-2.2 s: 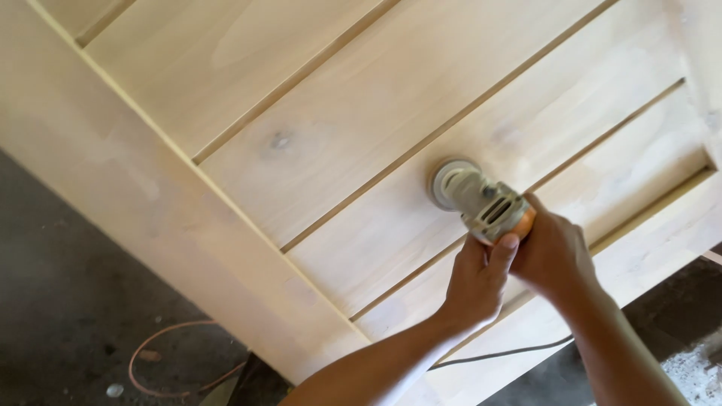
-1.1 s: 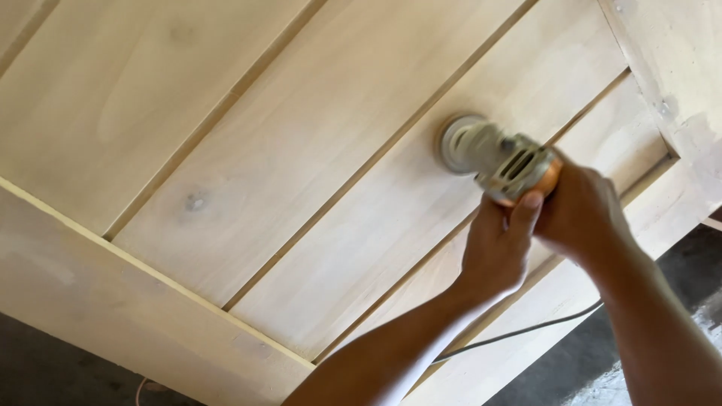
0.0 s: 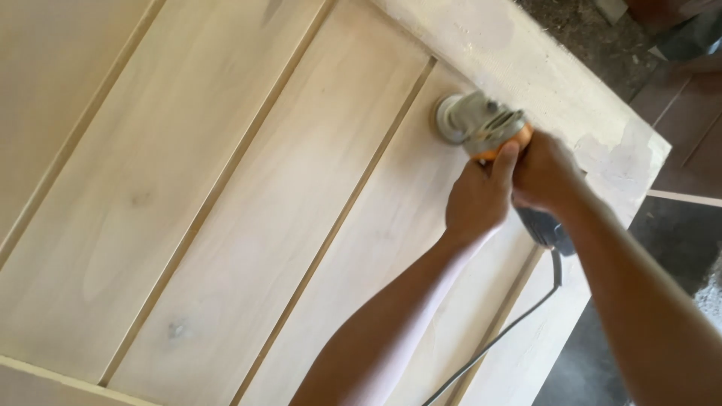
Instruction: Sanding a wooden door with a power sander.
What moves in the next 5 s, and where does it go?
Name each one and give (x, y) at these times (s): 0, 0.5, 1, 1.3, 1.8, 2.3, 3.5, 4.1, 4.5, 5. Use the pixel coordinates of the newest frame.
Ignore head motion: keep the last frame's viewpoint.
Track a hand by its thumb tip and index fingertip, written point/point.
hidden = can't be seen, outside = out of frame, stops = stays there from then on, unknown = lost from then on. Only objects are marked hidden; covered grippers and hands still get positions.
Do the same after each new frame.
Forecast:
orange and gray corded power sander: (492, 131) (485, 118) (555, 183) (563, 204) (557, 179) (554, 185) (539, 197) (428, 300) outside outside
left hand: (511, 141)/(496, 158) (505, 128)/(498, 153) (579, 201)/(553, 229) (588, 220)/(566, 245) (580, 200)/(563, 226) (579, 200)/(558, 217) (563, 222)/(550, 225) (451, 334)/(459, 315) outside outside
right hand: (483, 157)/(501, 153) (489, 152)/(504, 152) (540, 215)/(561, 217) (545, 238)/(565, 237) (545, 214)/(558, 213) (540, 211)/(560, 215) (537, 225)/(552, 225) (440, 337)/(454, 306) outside outside

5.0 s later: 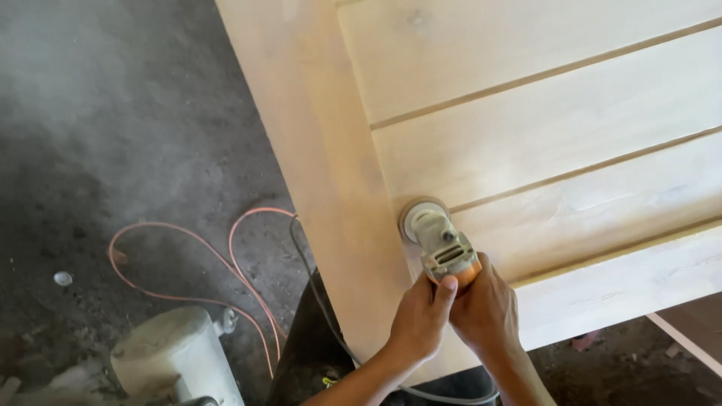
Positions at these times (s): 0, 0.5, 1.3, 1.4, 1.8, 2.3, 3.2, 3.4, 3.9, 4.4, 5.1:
orange and gray corded power sander: (444, 250) (454, 289) (459, 298) (479, 293) (487, 278) (447, 273) (446, 270) (449, 282) (476, 276) (468, 271) (474, 285)
left hand: (451, 276)/(451, 266) (464, 315)/(466, 298) (475, 331)/(476, 317) (495, 328)/(491, 313) (504, 317)/(499, 307) (462, 312)/(467, 295) (452, 300)/(466, 305) (458, 314)/(470, 310) (485, 310)/(495, 300) (476, 307)/(487, 294) (482, 322)/(493, 308)
right hand: (441, 277)/(466, 269) (459, 317)/(480, 291) (468, 331)/(487, 307) (486, 317)/(507, 304) (496, 305)/(510, 294) (456, 302)/(477, 284) (447, 301)/(476, 281) (454, 313)/(481, 291) (481, 301)/(508, 282) (478, 293)/(500, 280) (476, 310)/(504, 288)

